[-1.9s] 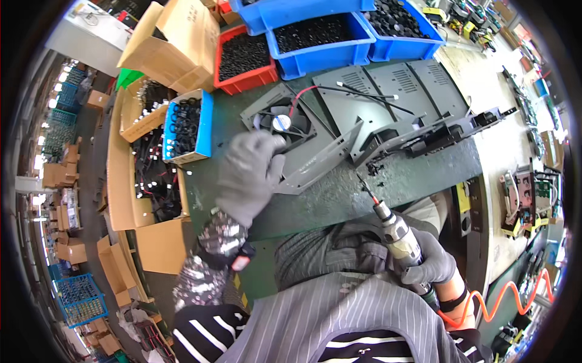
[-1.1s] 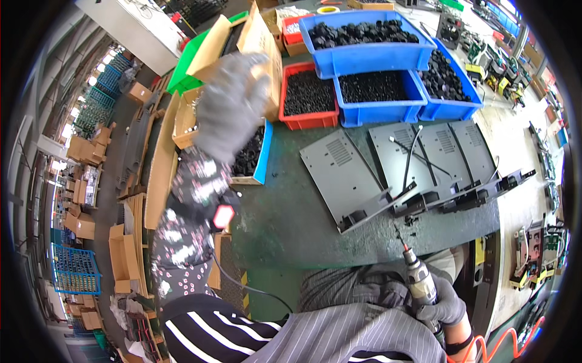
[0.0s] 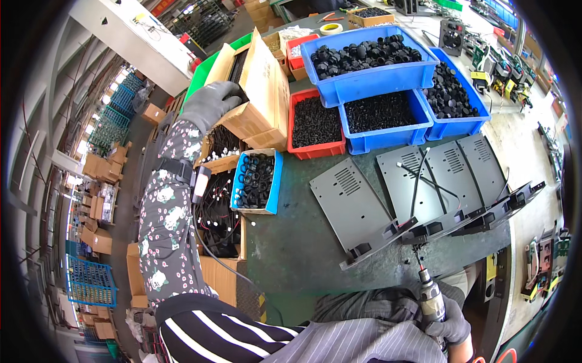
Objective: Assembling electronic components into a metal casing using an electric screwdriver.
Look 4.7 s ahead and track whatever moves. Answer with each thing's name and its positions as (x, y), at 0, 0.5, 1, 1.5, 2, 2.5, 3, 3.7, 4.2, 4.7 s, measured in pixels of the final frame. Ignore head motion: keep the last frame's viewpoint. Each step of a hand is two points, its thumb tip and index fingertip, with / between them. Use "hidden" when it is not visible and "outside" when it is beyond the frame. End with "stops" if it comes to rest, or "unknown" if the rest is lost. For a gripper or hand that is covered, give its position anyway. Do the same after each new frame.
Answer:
powered screwdriver with orange hose: (433, 305) (429, 305) (429, 304) (429, 303) (426, 304) (428, 305) (423, 309) (417, 325) (417, 320) (432, 298)
stack of black wire fan guards: hidden hidden hidden (219, 87) (241, 234) (267, 228) stops
single black wire fan guard: hidden hidden hidden hidden hidden hidden hidden (289, 280) (363, 277) (384, 249)
left hand: (237, 99)/(234, 91) (236, 106)/(237, 90) (242, 112)/(239, 94) (222, 92)/(213, 83) (225, 224)/(241, 222) (264, 224)/(247, 223) (266, 249)/(259, 246) (267, 272)/(262, 269) (360, 278)/(357, 270) (364, 276)/(382, 256)
right hand: (427, 332)/(423, 300) (423, 335)/(420, 305) (421, 335)/(419, 306) (423, 333)/(419, 304) (426, 334)/(419, 303) (425, 335)/(418, 305) (421, 340)/(414, 313) (412, 358)/(406, 327) (409, 355)/(403, 320) (426, 338)/(415, 302)

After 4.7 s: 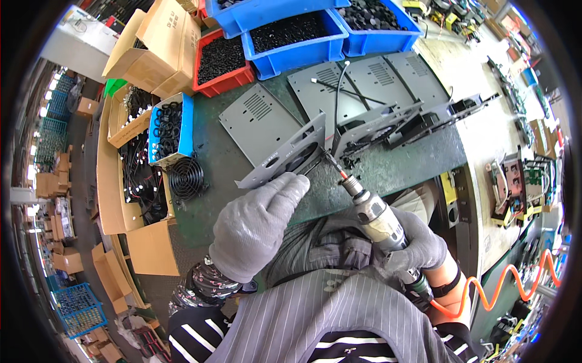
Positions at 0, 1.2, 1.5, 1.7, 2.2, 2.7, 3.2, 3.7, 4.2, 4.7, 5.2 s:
powered screwdriver with orange hose: (381, 221) (389, 216) (388, 216) (387, 215) (383, 207) (369, 221) (355, 217) (323, 256) (387, 243) (378, 240) (363, 256)
gray L-shaped metal casing: (275, 145) (281, 144) (277, 141) (276, 142) (272, 137) (274, 143) (258, 142) (277, 145) stops
cooling fan in gray bracket: (296, 159) (292, 151) (290, 149) (288, 150) (290, 148) (279, 147) (269, 163) (289, 161) stops
single black wire fan guard: (302, 165) (314, 162) (314, 159) (311, 167) (306, 164) (301, 160) (295, 153) (298, 158) stops
left hand: (286, 203)/(301, 174) (277, 159)/(276, 156) (274, 157)/(273, 152) (271, 159)/(270, 156) (277, 158)/(275, 153) (261, 186)/(260, 152) (229, 179)/(240, 150) (258, 184)/(261, 154) (330, 208)/(339, 196) (334, 185)/(335, 178) (283, 195)/(296, 191)
right hand: (385, 271)/(362, 229) (392, 268)/(378, 233) (392, 267)/(378, 235) (391, 267)/(377, 234) (388, 258)/(370, 220) (361, 251)/(353, 223) (349, 248)/(339, 222) (331, 292)/(323, 257) (383, 276)/(371, 242) (368, 268)/(371, 244) (364, 298)/(350, 257)

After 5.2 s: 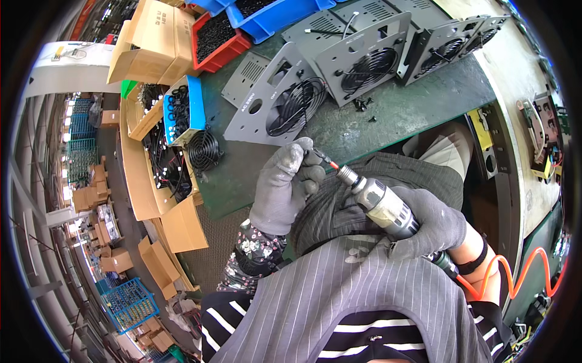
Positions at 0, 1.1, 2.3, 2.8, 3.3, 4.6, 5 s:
powered screwdriver with orange hose: (387, 209) (379, 194) (348, 199) (336, 200) (333, 195) (419, 199) (420, 188)
single black wire fan guard: (299, 105) (300, 104) (289, 106) (292, 103) (290, 104) (283, 108) (283, 108)
left hand: (290, 147)/(307, 142) (318, 140)/(265, 110) (293, 132)/(277, 110) (292, 132)/(272, 115) (294, 130)/(275, 118) (362, 128)/(364, 115) (367, 128)/(369, 120)
right hand: (388, 260)/(374, 211) (379, 239)/(364, 197) (349, 245)/(334, 203) (328, 247)/(322, 215) (323, 242)/(322, 217) (414, 234)/(401, 198) (417, 221)/(404, 191)

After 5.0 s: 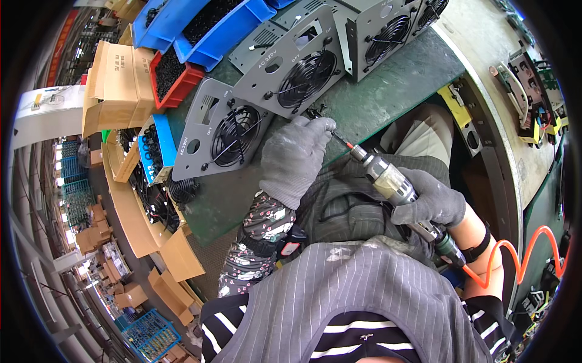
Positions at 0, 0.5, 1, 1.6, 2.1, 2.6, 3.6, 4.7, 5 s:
powered screwdriver with orange hose: (394, 185) (364, 199) (322, 204) (310, 202) (361, 197) (387, 190) (364, 209) (341, 166) (342, 166)
left hand: (329, 134)/(330, 125) (261, 185)/(246, 172) (228, 186)/(227, 148) (242, 175)/(231, 146) (248, 184)/(220, 172) (309, 126)/(312, 108) (285, 157)/(293, 158) (223, 158)/(202, 132) (225, 146)/(224, 136)
right hand: (393, 222)/(380, 190) (364, 237)/(355, 204) (323, 240)/(320, 206) (309, 235)/(309, 210) (358, 234)/(352, 201) (385, 225)/(376, 196) (366, 252)/(352, 211) (336, 201)/(332, 170) (338, 203)/(333, 171)

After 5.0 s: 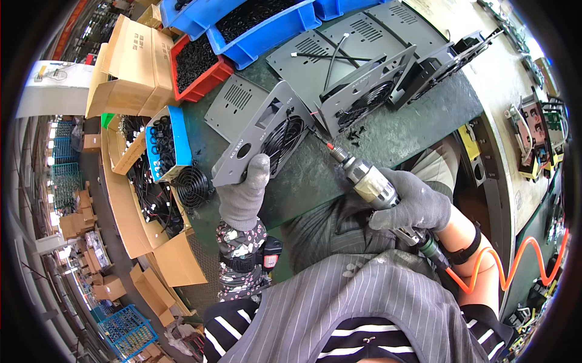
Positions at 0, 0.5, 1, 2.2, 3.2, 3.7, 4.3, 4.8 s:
powered screwdriver with orange hose: (376, 189) (368, 183) (410, 198) (499, 174) stops
left hand: (262, 154)/(255, 142) (268, 154)/(257, 136) (255, 156)/(245, 135) (357, 235)/(362, 227) (364, 158)/(361, 136) (350, 216)/(358, 209) (356, 220)/(363, 207) (193, 60)/(221, 75)
right hand: (369, 224)/(361, 192) (365, 220)/(356, 189) (409, 236)/(397, 200) (439, 177)/(437, 152) (363, 53)/(367, 49) (370, 174)/(364, 137) (346, 220)/(348, 210) (381, 159)/(377, 151)

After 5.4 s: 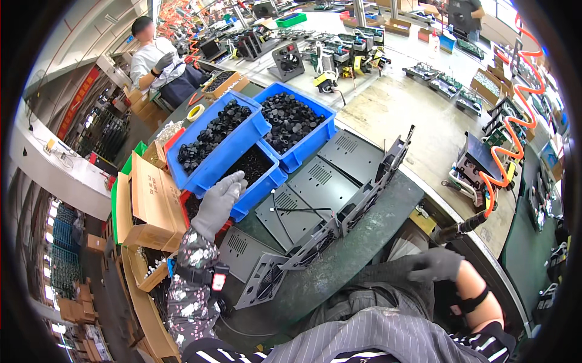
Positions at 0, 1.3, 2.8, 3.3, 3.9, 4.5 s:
small white bottle: hidden (134, 135) (195, 248) (234, 265) hidden hidden
left hand: (238, 186)/(241, 175) (151, 128)/(136, 139) (193, 248)/(190, 245) (217, 298)/(194, 286) (334, 289)/(339, 279) (338, 269)/(342, 262)
right hand: (412, 278)/(413, 271) (464, 242)/(459, 235) (492, 232)/(494, 227) (502, 252)/(506, 236) (508, 254)/(514, 241) (490, 248)/(490, 237)

